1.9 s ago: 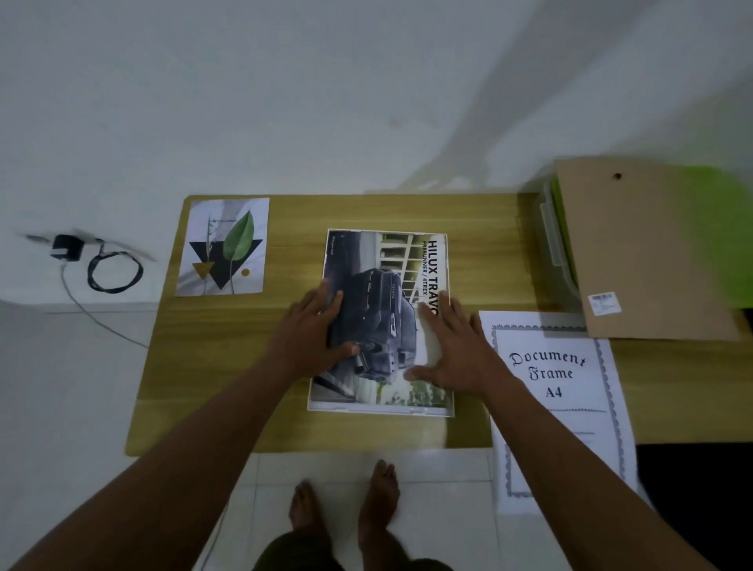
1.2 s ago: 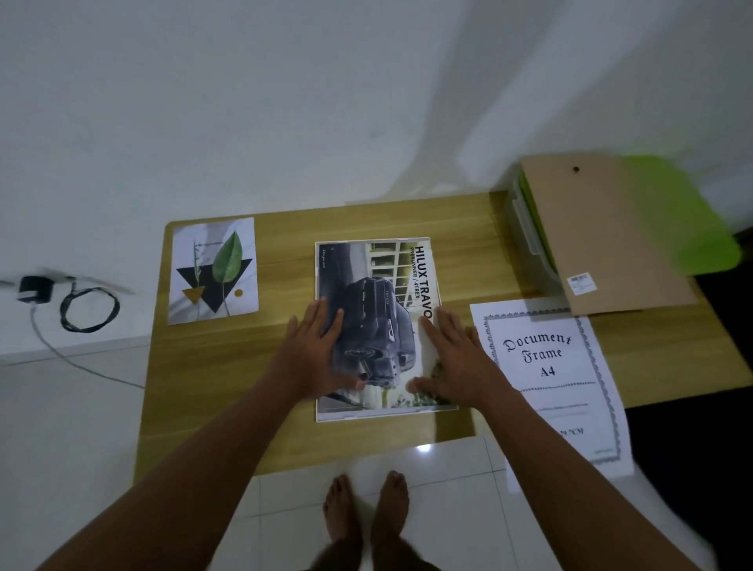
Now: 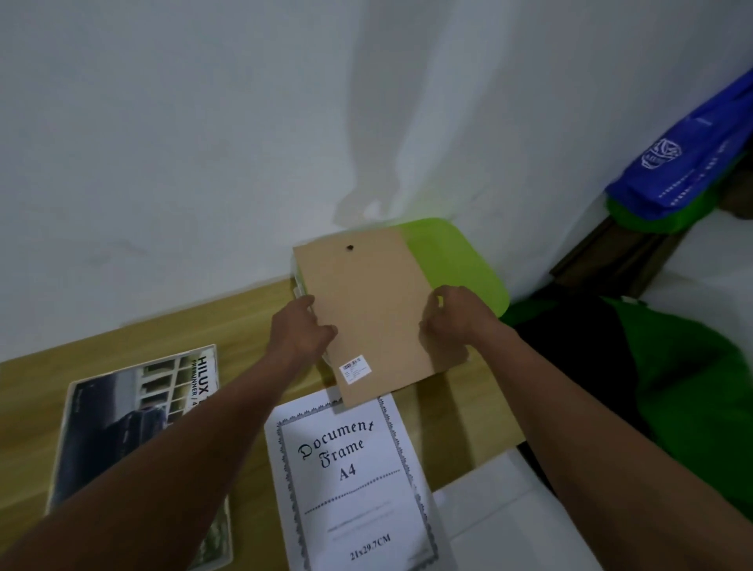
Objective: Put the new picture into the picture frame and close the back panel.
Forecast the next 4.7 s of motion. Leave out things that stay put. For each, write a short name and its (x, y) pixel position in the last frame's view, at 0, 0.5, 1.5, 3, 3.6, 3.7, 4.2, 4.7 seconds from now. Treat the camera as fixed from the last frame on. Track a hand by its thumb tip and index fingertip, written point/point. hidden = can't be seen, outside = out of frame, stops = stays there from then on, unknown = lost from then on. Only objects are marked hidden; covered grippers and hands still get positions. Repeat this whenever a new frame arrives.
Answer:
large brown backing board: (374, 312) (353, 323) (131, 467) (143, 475) stops
left hand: (336, 327)/(309, 297) (296, 358)/(274, 311) (40, 534)/(35, 465) (94, 492)/(49, 442) (99, 491)/(67, 433) (95, 493)/(58, 440) (108, 504)/(80, 434) (106, 513)/(86, 429)
right hand: (426, 319)/(438, 301) (402, 340)/(415, 292) (196, 492)/(220, 422) (158, 512)/(208, 414) (158, 509)/(198, 409) (158, 509)/(197, 409) (149, 510)/(186, 408) (157, 505)/(180, 408)

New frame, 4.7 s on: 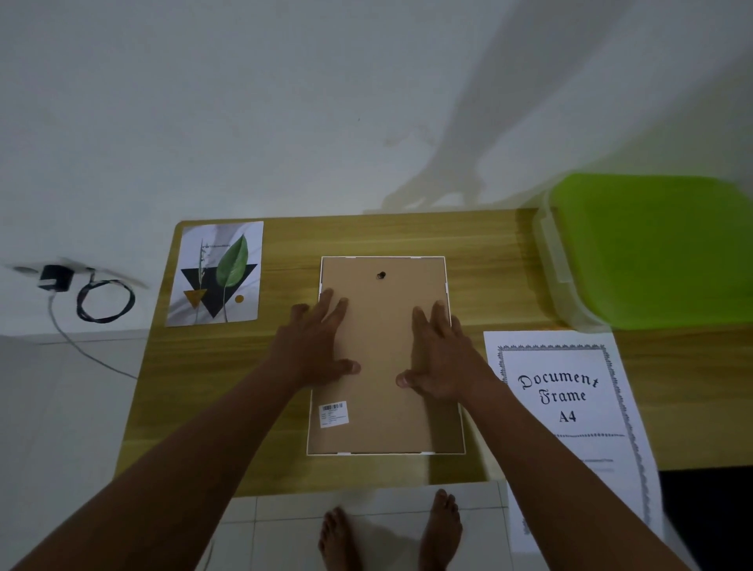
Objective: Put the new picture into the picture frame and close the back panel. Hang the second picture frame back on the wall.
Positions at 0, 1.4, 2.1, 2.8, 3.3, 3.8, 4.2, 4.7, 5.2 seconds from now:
large white picture frame: (385, 351) (381, 341) (397, 303) (482, 278) outside hidden hidden hidden hidden
large brown backing board: (385, 351) (381, 342) (404, 313) hidden hidden hidden hidden hidden hidden
Hilux car poster: hidden hidden hidden (479, 270) outside hidden hidden hidden hidden
left hand: (361, 369)/(344, 295) (326, 362)/(331, 336) (353, 363)/(345, 273) (395, 286)/(350, 179) unknown
right hand: (397, 379)/(418, 304) (419, 377)/(447, 335) (390, 264)/(422, 239) (687, 258)/outside unknown

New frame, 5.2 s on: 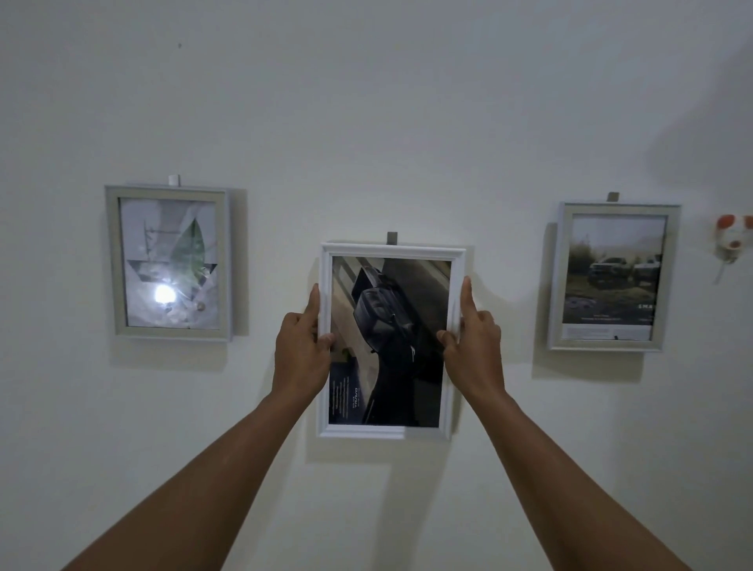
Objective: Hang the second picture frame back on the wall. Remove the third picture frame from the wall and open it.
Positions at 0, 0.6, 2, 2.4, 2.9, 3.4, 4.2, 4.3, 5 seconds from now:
small grey picture frame: (613, 277) (613, 277) (613, 277) (613, 277) (623, 276) (620, 265) (383, 533) outside outside
small pickup trucks picture: (613, 277) (613, 277) (613, 277) (613, 277) (622, 276) (618, 265) (384, 530) outside outside
left hand: (326, 329)/(310, 282) (330, 331)/(308, 284) (354, 307)/(331, 267) (525, 321)/(505, 301) (578, 304)/(563, 265) (567, 291)/(564, 241) outside/(293, 508) outside outside
right hand: (445, 329)/(472, 277) (446, 328)/(470, 278) (453, 326)/(484, 286) (618, 337)/(640, 312) (679, 311)/(682, 288) (676, 308)/(682, 268) outside/(483, 521) outside outside

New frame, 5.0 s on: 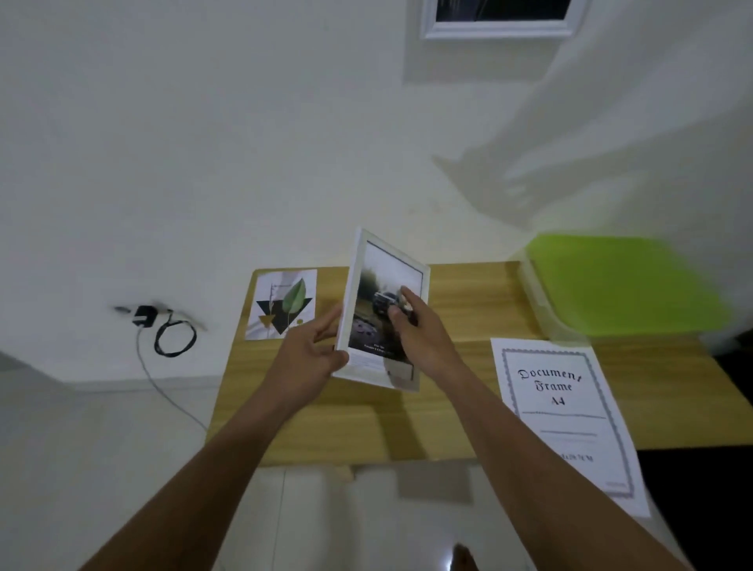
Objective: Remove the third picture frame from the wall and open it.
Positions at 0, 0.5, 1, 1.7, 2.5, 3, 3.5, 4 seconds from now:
small grey picture frame: (384, 311) (398, 309) (393, 350) (390, 368) stops
small brown backing board with stand: hidden (392, 306) (393, 350) (390, 368) stops
left hand: (347, 355)/(341, 301) (396, 376)/(394, 324) (359, 361)/(348, 337) (366, 377)/(349, 350) (358, 424)/(348, 352) stops
right hand: (391, 304)/(401, 284) (398, 298)/(407, 254) (440, 333)/(437, 299) (440, 367)/(425, 346) (372, 365)/(373, 353) (358, 372)/(367, 351) (351, 367)/(366, 350) (400, 326)/(397, 322)

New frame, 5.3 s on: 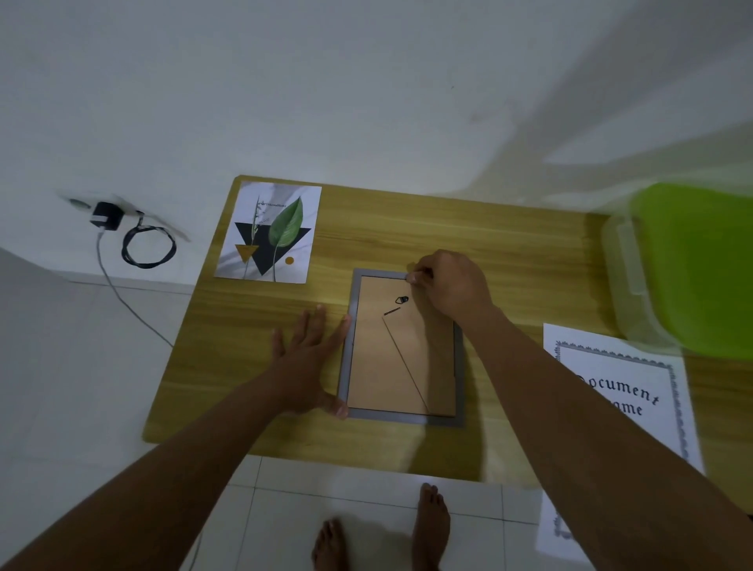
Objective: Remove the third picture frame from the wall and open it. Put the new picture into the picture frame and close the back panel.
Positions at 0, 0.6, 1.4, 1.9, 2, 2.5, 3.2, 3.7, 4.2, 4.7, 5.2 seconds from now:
small brown backing board with stand: (404, 346) (404, 346) (404, 346) (404, 346) (404, 346) (409, 336) (523, 271) stops
small pickup trucks picture: hidden hidden hidden hidden hidden (407, 346) (407, 346) (407, 346) (400, 341) (385, 332) (400, 310)
left hand: (349, 415)/(348, 315) (348, 414)/(348, 314) (347, 413)/(347, 314) (347, 415)/(347, 314) (348, 414)/(348, 314) (348, 415)/(347, 315) (346, 411)/(349, 311) (346, 410)/(350, 313) (360, 396)/(349, 311) (361, 386)/(346, 309) (363, 309)/(363, 291)
right hand: (418, 270)/(416, 277) (390, 330)/(418, 322) (415, 270)/(418, 276) (397, 315)/(425, 306) (388, 353)/(421, 336) (404, 343)/(431, 324) (526, 278)/(532, 276) (487, 298)/(502, 273) (401, 372)/(440, 321) (398, 365)/(424, 314) (407, 342)/(442, 298)

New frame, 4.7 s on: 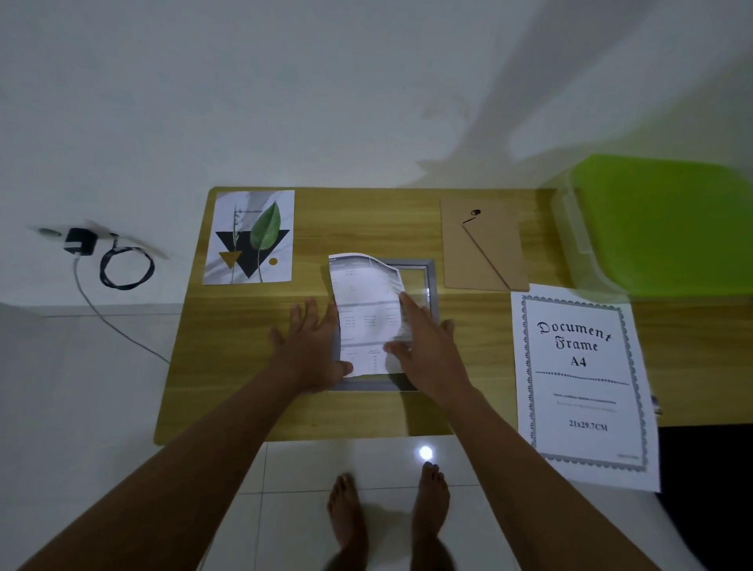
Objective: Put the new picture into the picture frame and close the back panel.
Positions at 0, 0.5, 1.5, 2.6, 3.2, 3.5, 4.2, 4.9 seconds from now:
small pickup trucks picture: (371, 314) (382, 291) (432, 264) (568, 370) (571, 371) (567, 366) stops
loose leaf art print: (249, 237) (249, 237) (249, 237) (249, 237) (249, 237) (249, 237) (249, 237) (231, 235)
left hand: (355, 365)/(333, 298) (349, 293)/(347, 277) (380, 289)/(365, 238) (559, 395)/(550, 347) (563, 397)/(553, 355) (548, 379)/(537, 343) (234, 267)/(220, 254) (187, 253)/(178, 227)
right hand: (386, 342)/(404, 293) (392, 319)/(418, 276) (484, 315)/(490, 261) (608, 395)/(622, 355) (604, 403)/(620, 375) (597, 379)/(612, 350) (283, 265)/(294, 242) (230, 267)/(242, 240)

